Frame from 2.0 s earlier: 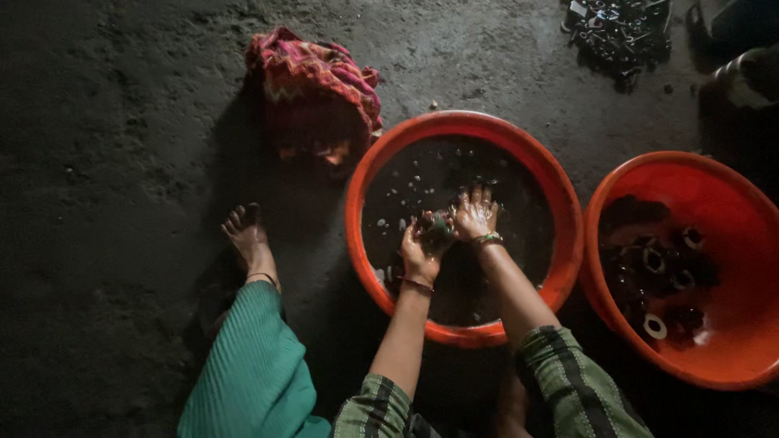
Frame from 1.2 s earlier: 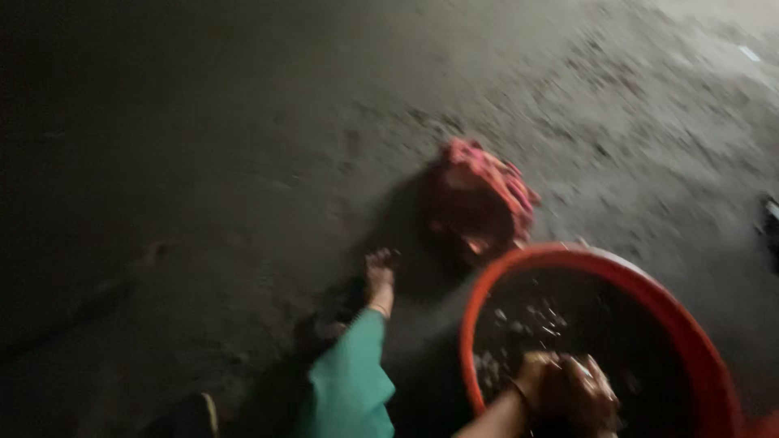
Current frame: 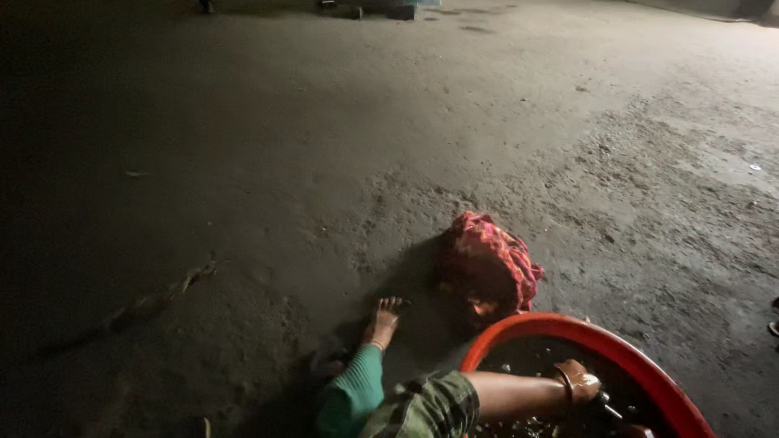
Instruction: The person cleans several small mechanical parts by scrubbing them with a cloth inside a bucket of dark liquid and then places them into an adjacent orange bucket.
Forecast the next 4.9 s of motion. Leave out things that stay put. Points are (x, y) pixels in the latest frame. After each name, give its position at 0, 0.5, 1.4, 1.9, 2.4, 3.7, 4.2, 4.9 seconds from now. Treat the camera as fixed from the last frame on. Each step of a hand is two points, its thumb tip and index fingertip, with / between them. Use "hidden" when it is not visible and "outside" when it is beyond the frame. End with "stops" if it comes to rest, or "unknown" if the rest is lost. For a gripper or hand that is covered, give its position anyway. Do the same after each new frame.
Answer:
dark green cylindrical metal part: (600, 395) (525, 363) (544, 351) (592, 383) (560, 367) (572, 400) hidden hidden
thin flat metal tool: (611, 410) (517, 397) hidden hidden hidden (588, 425) outside outside
left hand: (596, 388)/(584, 394) (514, 358)/(508, 359) (547, 339)/(537, 348) (592, 370)/(577, 372) (567, 358)/(551, 354) (580, 394)/(567, 392) (589, 421)/(573, 417) (595, 429)/(582, 421)
right hand: (587, 388)/(585, 371) outside/(632, 437) outside (642, 385)/(634, 381) (592, 367)/(585, 362) (600, 347)/(588, 336) (488, 252)/(487, 256) (520, 218)/(514, 216)

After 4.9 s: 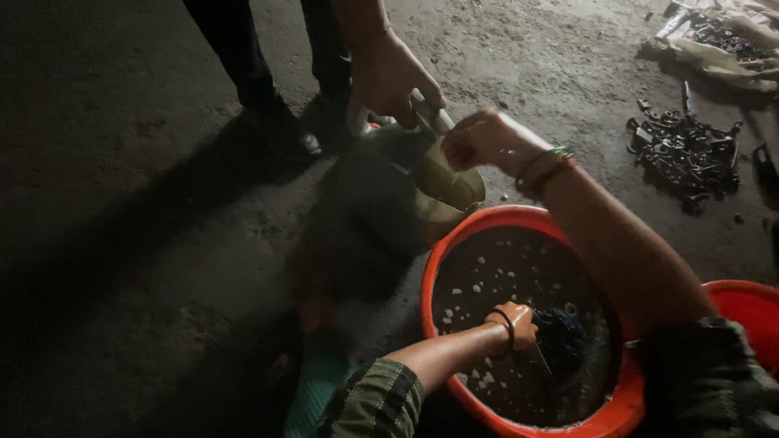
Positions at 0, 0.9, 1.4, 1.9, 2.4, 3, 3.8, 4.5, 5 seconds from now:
left hand: (536, 329)/(524, 325) (546, 331)/(530, 332) (542, 334)/(530, 340) (548, 331)/(533, 333) (546, 332)/(533, 334) (545, 333)/(533, 334) (541, 335)/(532, 331) (543, 333)/(531, 334) (528, 335)/(523, 331)
right hand: (452, 147)/(444, 145) (498, 75)/(501, 90) (506, 72)/(498, 89) (508, 76)/(498, 88) (466, 128)/(471, 110) (492, 106)/(489, 103) (439, 166)/(436, 165) (478, 111)/(472, 113) (457, 231)/(449, 185)

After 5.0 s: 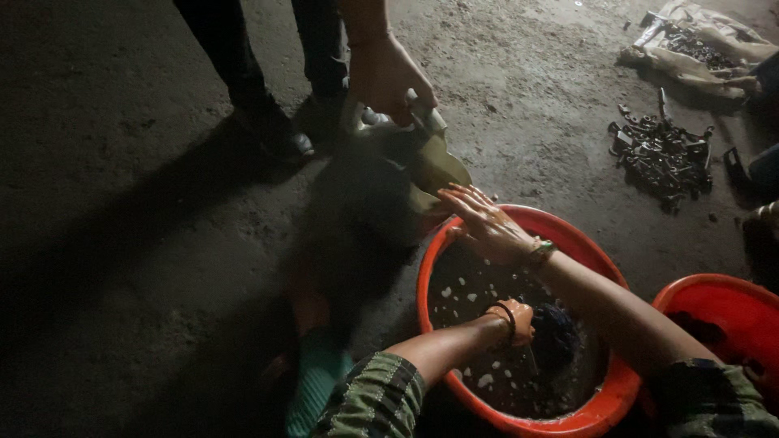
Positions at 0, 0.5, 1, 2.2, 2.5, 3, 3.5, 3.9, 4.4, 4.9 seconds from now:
dark green cylindrical metal part: hidden hidden (492, 302) (462, 303) (453, 289) (524, 319) (511, 322) (515, 322) (507, 316) (498, 314)
dark blue wet cloth: (551, 333) (551, 333) hidden (525, 301) (554, 284) (570, 307) (568, 311) (554, 310) stops
thin flat metal tool: (531, 358) (527, 358) (511, 310) (542, 281) (550, 273) (557, 298) (550, 300) (534, 309) stops
left hand: (524, 337)/(518, 334) (530, 332)/(515, 327) (499, 290)/(490, 294) (461, 286)/(453, 287) (454, 271)/(450, 279) (521, 290)/(528, 289) (511, 300)/(517, 301) (518, 301)/(525, 300) (511, 295)/(519, 293) (498, 295)/(501, 305)
right hand: (452, 234)/(443, 190) (506, 240)/(482, 206) (536, 311)/(519, 274) (528, 310)/(532, 319) (558, 286)/(554, 289) (567, 303)/(555, 297) (567, 306)/(560, 314) (544, 311)/(542, 325) (549, 315)/(544, 326) (542, 320)/(544, 330)

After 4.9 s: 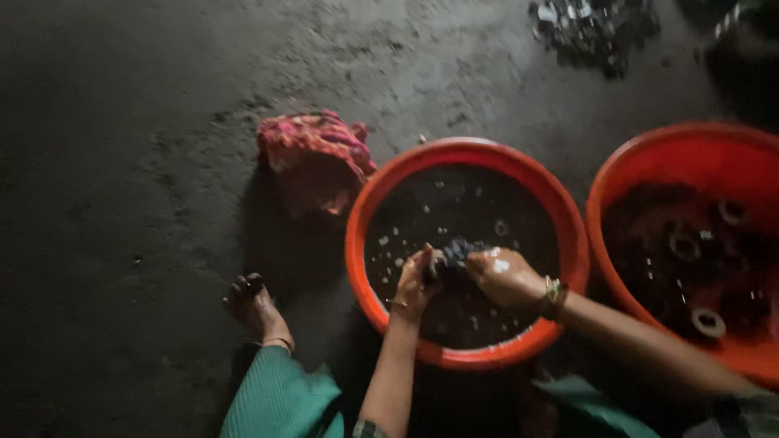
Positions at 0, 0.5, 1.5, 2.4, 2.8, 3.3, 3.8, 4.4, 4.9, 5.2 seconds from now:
dark blue wet cloth: (458, 258) (464, 255) (461, 261) (466, 280) (464, 281) (454, 276) (454, 275) (456, 278) (464, 290) (469, 298)
thin flat metal tool: (462, 253) (458, 255) hidden (467, 271) (461, 262) (456, 269) (455, 275) (449, 282) (460, 275) (466, 272)
left hand: (427, 247)/(438, 252) (459, 270)/(427, 232) (434, 274)/(426, 238) (454, 284)/(441, 246) (446, 277)/(433, 250) (437, 279)/(425, 247) (441, 284)/(430, 250) (441, 280)/(433, 238) (452, 263)/(448, 260) (459, 250)/(432, 250)
right hand: (467, 265)/(474, 272) (469, 269)/(464, 279) (458, 290)/(461, 292) (479, 270)/(482, 264) (480, 262)/(482, 263) (476, 266)/(478, 268) (472, 278)/(475, 277) (464, 287)/(465, 286) (474, 278)/(473, 275) (484, 289)/(486, 292)

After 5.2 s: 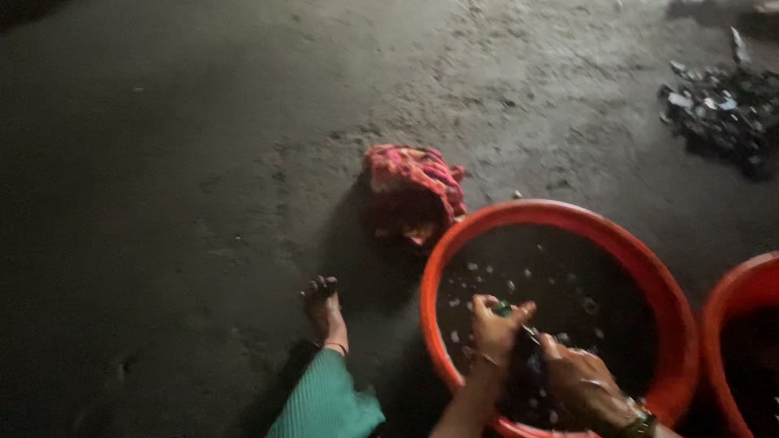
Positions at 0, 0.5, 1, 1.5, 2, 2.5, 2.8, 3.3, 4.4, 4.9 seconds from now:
dark green cylindrical metal part: (505, 314) (500, 314) (493, 324) (491, 326) (500, 327) (503, 330) (493, 328) (496, 324) (461, 313) (473, 335)
dark blue wet cloth: (529, 360) (528, 354) (506, 347) (514, 348) (513, 353) (520, 365) (514, 361) (511, 353) (518, 362) (516, 352)
thin flat metal tool: (531, 332) (526, 338) (499, 336) (512, 341) (519, 335) (518, 337) (517, 338) hidden (521, 337) (534, 321)
left hand: (528, 308)/(499, 301) (518, 304)/(494, 306) (473, 305)/(482, 312) (468, 304)/(487, 311) (475, 307)/(481, 310) (482, 311)/(500, 316) (470, 309)/(490, 315) (483, 304)/(482, 302) (451, 290)/(461, 295) (492, 336)/(476, 337)
right hand: (548, 354)/(550, 359) (533, 350)/(538, 349) (506, 350)/(507, 351) (528, 347)/(531, 349) (520, 343)/(514, 335) (528, 341)/(516, 340) (525, 349)/(520, 337) (514, 351)/(514, 346) (538, 358)/(537, 373) (539, 334)/(539, 344)

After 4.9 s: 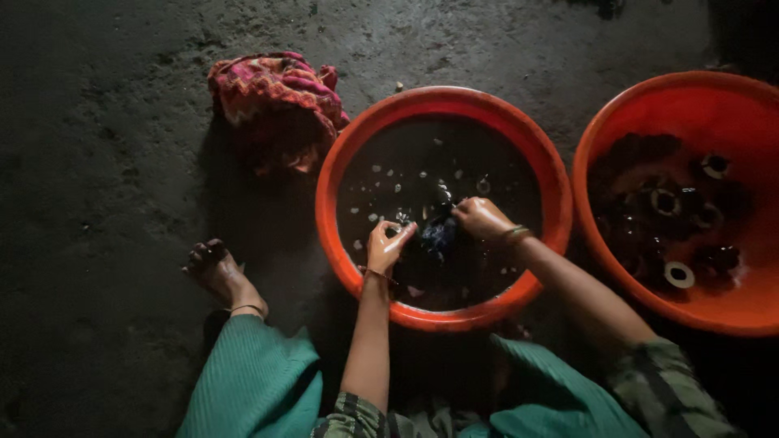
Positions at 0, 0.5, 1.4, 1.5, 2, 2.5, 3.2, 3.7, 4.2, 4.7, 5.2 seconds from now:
dark green cylindrical metal part: (396, 230) (417, 237) (404, 238) (406, 237) (409, 232) (416, 233) (418, 226) (414, 225) (399, 214) (431, 222) (391, 214)
dark blue wet cloth: (437, 236) (443, 222) (442, 236) (440, 239) (443, 231) (450, 226) (448, 226) (442, 226) (442, 225) (452, 230) (460, 202)
thin flat metal tool: (449, 202) (449, 216) (441, 238) (440, 237) (430, 248) hidden hidden hidden (612, 289) (592, 293) (563, 300)
left hand: (413, 226)/(399, 230) (409, 223)/(433, 214) (404, 219)/(427, 212) (402, 220)/(424, 213) (409, 210)/(406, 221) (413, 210)/(412, 220) (405, 200)/(402, 202) (398, 204)/(400, 210) (381, 197)/(389, 202) (409, 204)/(430, 199) (362, 213)/(374, 201)
right hand: (455, 213)/(457, 222) (452, 221)/(453, 240) (460, 242)/(467, 257) (462, 242)/(466, 254) (446, 261)/(447, 264) (426, 247)/(433, 257) (427, 241)/(435, 257) (428, 242)/(433, 251) (617, 281)/(620, 273) (440, 251)/(433, 190) (477, 166)/(471, 163)

